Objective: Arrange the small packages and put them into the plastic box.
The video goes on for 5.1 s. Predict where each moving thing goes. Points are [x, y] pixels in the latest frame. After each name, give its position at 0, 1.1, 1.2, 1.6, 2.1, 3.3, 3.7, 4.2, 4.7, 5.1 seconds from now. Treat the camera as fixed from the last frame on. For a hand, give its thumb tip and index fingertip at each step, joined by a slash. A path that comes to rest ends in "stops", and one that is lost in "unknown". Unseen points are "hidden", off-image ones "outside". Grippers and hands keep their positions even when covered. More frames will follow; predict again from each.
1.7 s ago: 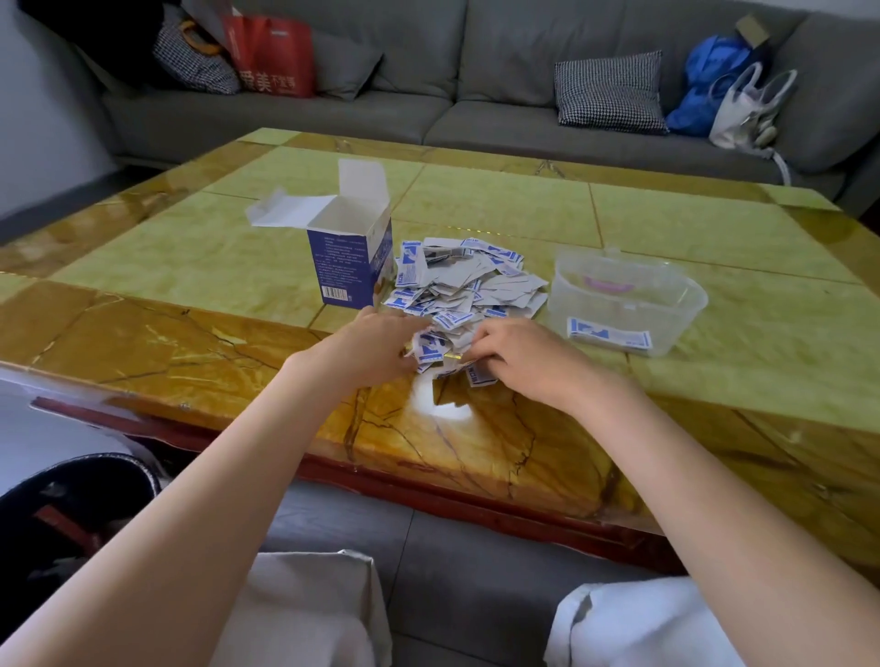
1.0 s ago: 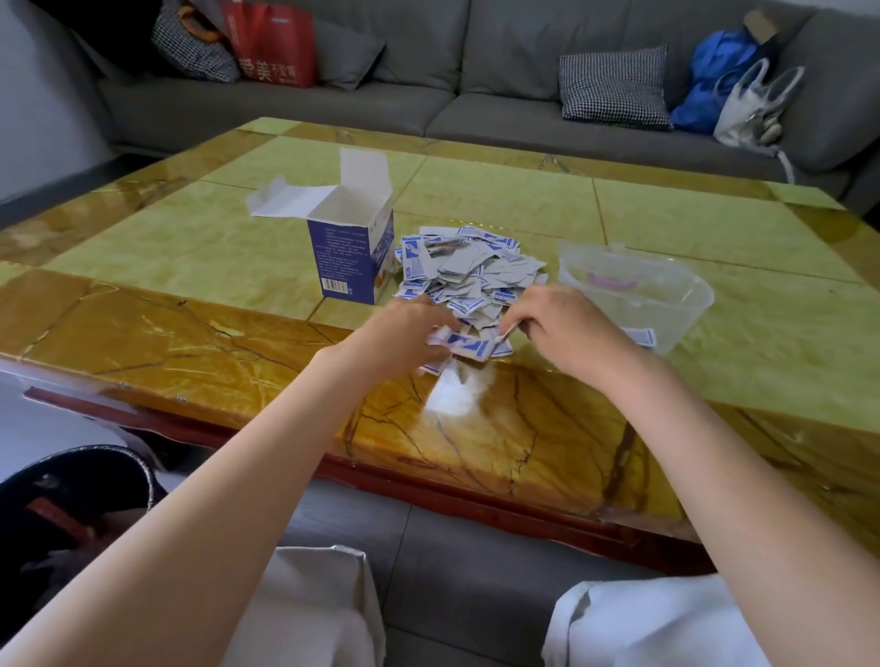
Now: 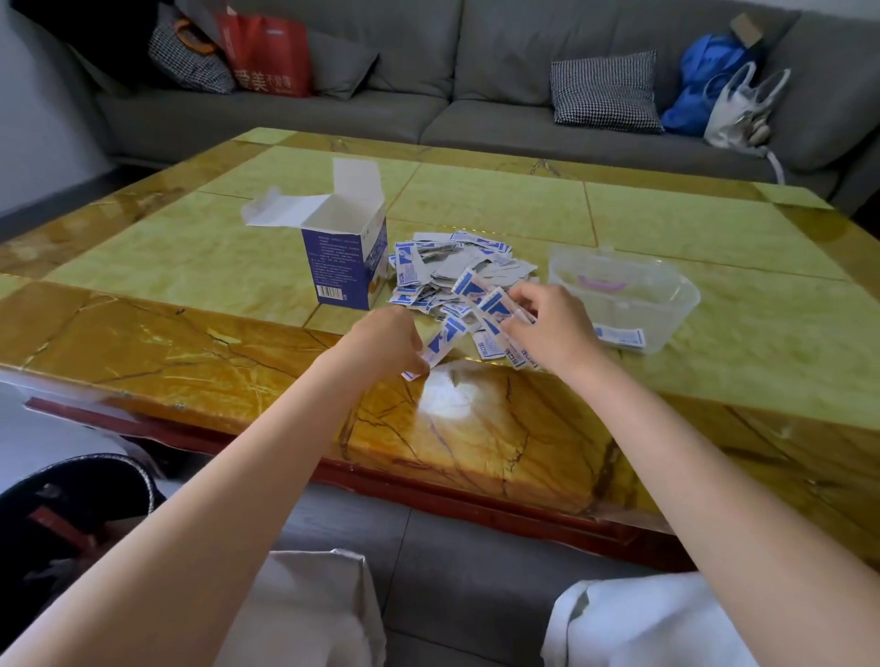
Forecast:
bunch of blue and white bandage packets: [500, 314] [491, 341] [496, 356] [520, 361] [536, 359] [583, 270] [615, 307] [613, 327] stops
left hand: [429, 362]/[417, 348] [487, 359]/[477, 322] [481, 366]/[478, 339] [495, 363]/[496, 343] [501, 351]/[496, 349] [525, 248]/[537, 230] [580, 253]/[565, 270] [631, 268]/[565, 296] [633, 256]/[580, 288] [479, 262]/[480, 266]
right hand: [503, 317]/[494, 305] [516, 338]/[499, 335] [512, 356]/[505, 346] [534, 366]/[532, 360] [562, 357]/[550, 354] [603, 266]/[582, 245] [631, 299]/[609, 298] [623, 312]/[610, 317] [631, 294]/[628, 306] [532, 251]/[503, 268]

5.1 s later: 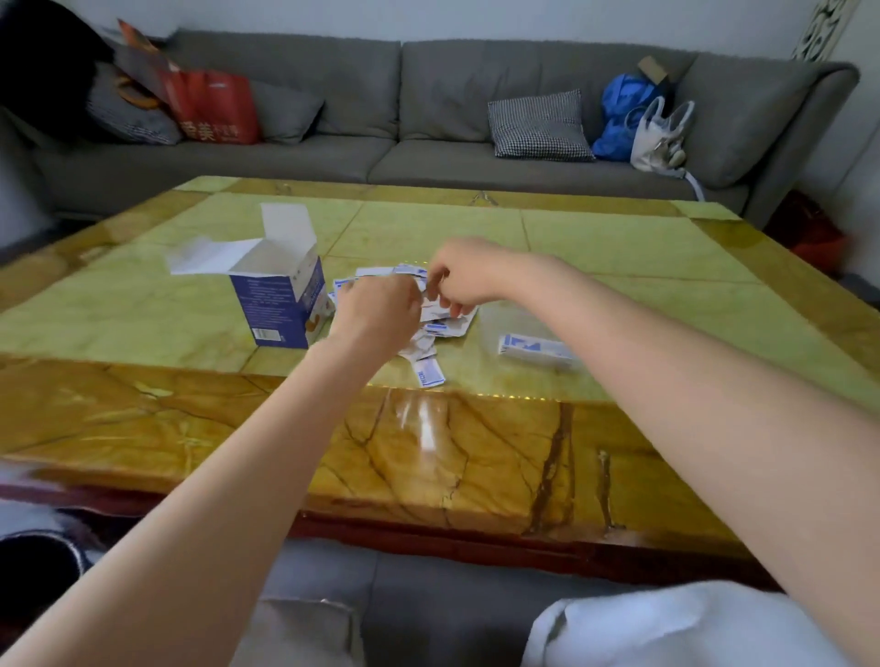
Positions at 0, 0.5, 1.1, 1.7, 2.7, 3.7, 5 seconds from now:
bunch of blue and white bandage packets: hidden hidden [402, 343] [390, 335] [385, 329] [438, 289] [410, 336]
left hand: [406, 294]/[411, 297] [359, 340]/[363, 328] [375, 342]/[339, 313] [393, 355]/[398, 347] [368, 324]/[368, 323] [432, 319]/[444, 323] [381, 303]/[393, 299]
right hand: [454, 280]/[431, 298] [376, 344]/[377, 332] [420, 341]/[406, 340] [385, 313]/[395, 309] [411, 324]/[403, 332] [430, 278]/[444, 260] [404, 323]/[400, 315]

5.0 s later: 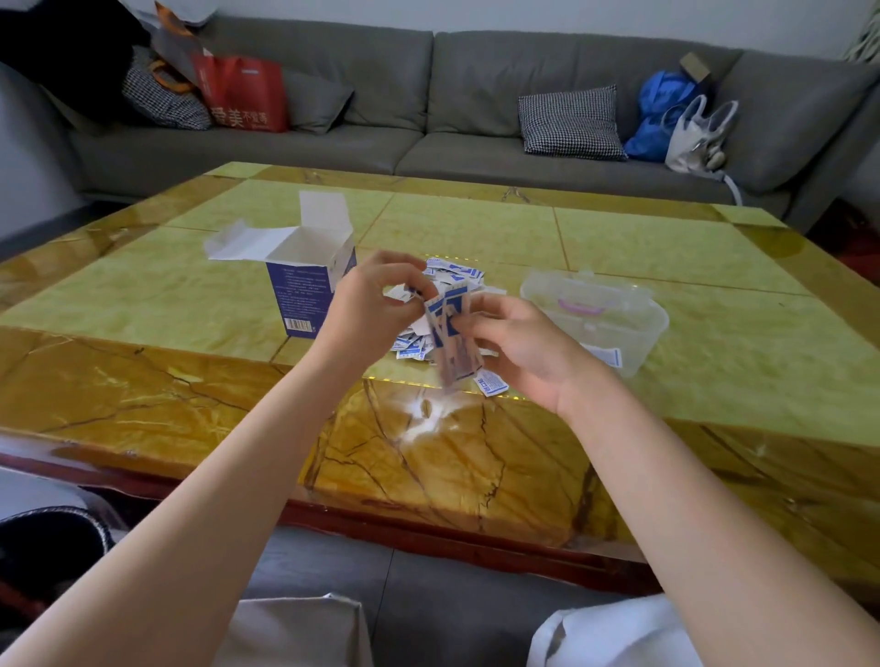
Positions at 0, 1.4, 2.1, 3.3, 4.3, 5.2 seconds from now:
bunch of blue and white bandage packets: [454, 334] [478, 309] [481, 386] [472, 341] [482, 350] [467, 368]
left hand: [425, 298]/[438, 295] [417, 316]/[449, 282] [453, 359]/[454, 349] [425, 327]/[418, 315] [407, 347]/[406, 352] [447, 376]/[458, 351]
right hand: [448, 321]/[445, 312] [489, 316]/[480, 295] [512, 372]/[478, 365] [465, 332]/[463, 324] [485, 352]/[481, 365] [496, 362]/[470, 344]

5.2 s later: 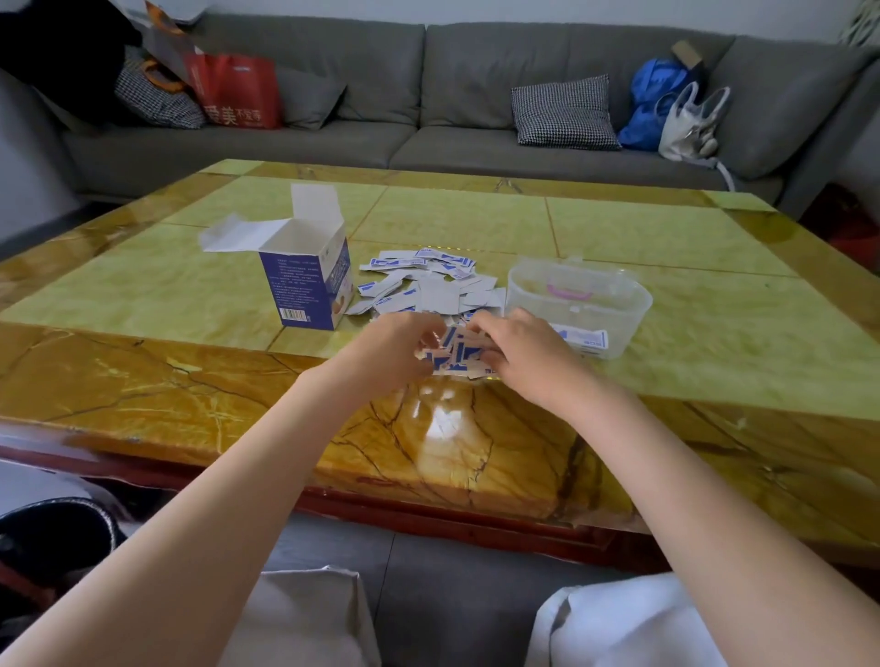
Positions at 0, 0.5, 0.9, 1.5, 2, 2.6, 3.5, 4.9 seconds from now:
bunch of blue and white bandage packets: [458, 352] [470, 370] [488, 367] [489, 368] [485, 371] [483, 365] [579, 277] [584, 309]
left hand: [438, 360]/[449, 335] [448, 382]/[444, 359] [456, 366]/[458, 352] [444, 352]/[456, 340] [449, 365]/[457, 352] [442, 354]/[446, 351] [523, 273]/[532, 269] [541, 283]/[544, 287]
right hand: [485, 345]/[460, 328] [492, 374]/[489, 361] [518, 374]/[508, 362] [511, 367]/[493, 360] [515, 369]/[497, 368] [509, 365]/[501, 370] [605, 281]/[592, 294] [595, 311]/[602, 323]

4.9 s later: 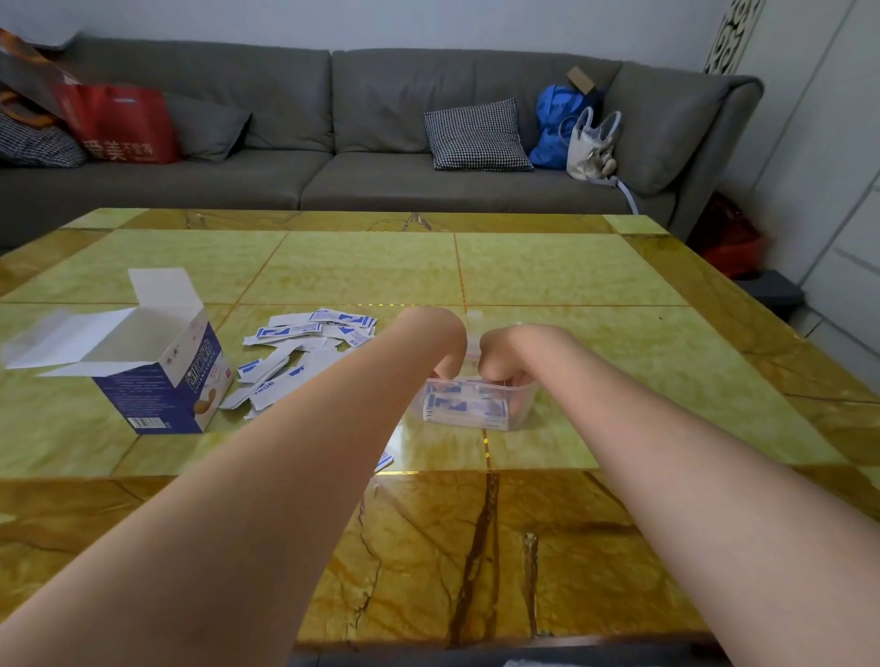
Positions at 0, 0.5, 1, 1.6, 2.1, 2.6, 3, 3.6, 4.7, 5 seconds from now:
bunch of blue and white bandage packets: [466, 396] [450, 404] stops
bunch of blue and white bandage packets: hidden hidden hidden [333, 399] [322, 422] [322, 437] [326, 448] [320, 377] [304, 397] [313, 396]
left hand: [432, 354]/[431, 365] [362, 312]/[359, 339] [284, 413]/[288, 406] [281, 405]/[269, 369] [309, 429]/[313, 416] [313, 431]/[311, 446] [319, 445]/[330, 417] [291, 407]/[292, 391] [281, 414]/[283, 405] [277, 409]/[281, 406]
right hand: [493, 376]/[499, 389] [390, 305]/[389, 336] [289, 431]/[314, 427] [341, 391]/[340, 381] [316, 416]/[337, 424] [313, 431]/[311, 408] [333, 407]/[319, 404] [348, 366]/[346, 352] [330, 392]/[325, 392] [348, 385]/[341, 379]

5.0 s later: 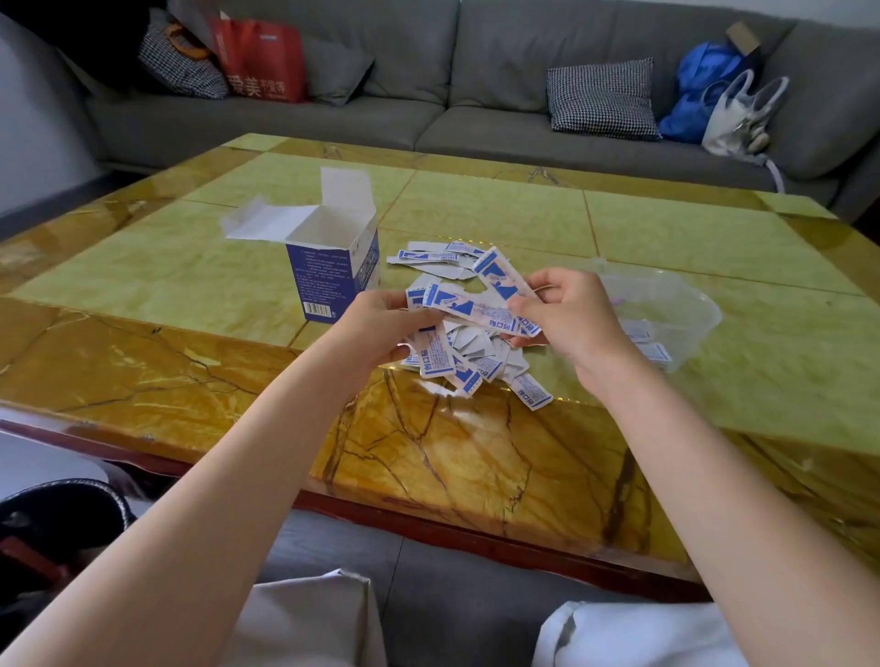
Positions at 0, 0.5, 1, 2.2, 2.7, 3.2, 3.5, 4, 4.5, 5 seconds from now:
bunch of blue and white bandage packets: [478, 305] [478, 314] [465, 357] [519, 268] [555, 255] [513, 323] [573, 307] [571, 373] [589, 391] [591, 394]
left hand: [444, 312]/[446, 310] [434, 320]/[431, 322] [434, 321]/[432, 318] [408, 284]/[407, 278] [443, 297]/[440, 290] [467, 284]/[485, 316] [495, 333]/[492, 339] [554, 388]/[551, 371] [565, 392]/[564, 381] [558, 389]/[560, 371]
right hand: [511, 302]/[511, 292] [526, 294]/[508, 300] [472, 354]/[474, 354] [517, 260]/[511, 255] [542, 252]/[552, 237] [502, 320]/[502, 318] [553, 289]/[549, 301] [582, 380]/[570, 359] [610, 395]/[606, 392] [635, 399]/[612, 387]

